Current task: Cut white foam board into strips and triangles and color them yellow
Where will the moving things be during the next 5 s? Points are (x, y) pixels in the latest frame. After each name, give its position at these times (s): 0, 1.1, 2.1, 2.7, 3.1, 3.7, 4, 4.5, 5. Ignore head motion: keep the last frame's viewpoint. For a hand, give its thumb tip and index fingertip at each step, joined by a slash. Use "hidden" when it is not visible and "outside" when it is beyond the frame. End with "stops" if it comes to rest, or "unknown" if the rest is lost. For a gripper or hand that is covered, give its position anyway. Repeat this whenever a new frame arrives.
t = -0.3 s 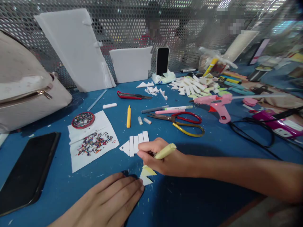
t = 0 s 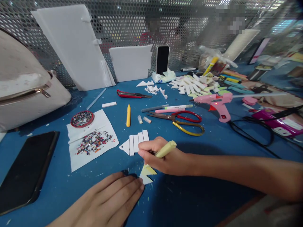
pale yellow highlighter marker: (161, 153) (162, 153) (162, 155) (163, 155) (159, 160) stops
left hand: (135, 213)/(146, 190) (136, 217)/(144, 191) (136, 225)/(145, 193) (137, 223)/(145, 191) (135, 221)/(144, 192) (137, 220)/(145, 192) (138, 221)/(145, 190) (135, 214)/(145, 192) (138, 224)/(145, 192)
right hand: (139, 155)/(156, 157) (140, 153)/(155, 160) (140, 156)/(157, 163) (139, 160)/(153, 163) (137, 165)/(152, 165) (136, 167)/(152, 164) (137, 170)/(154, 165) (137, 170)/(157, 168) (137, 168)/(153, 165)

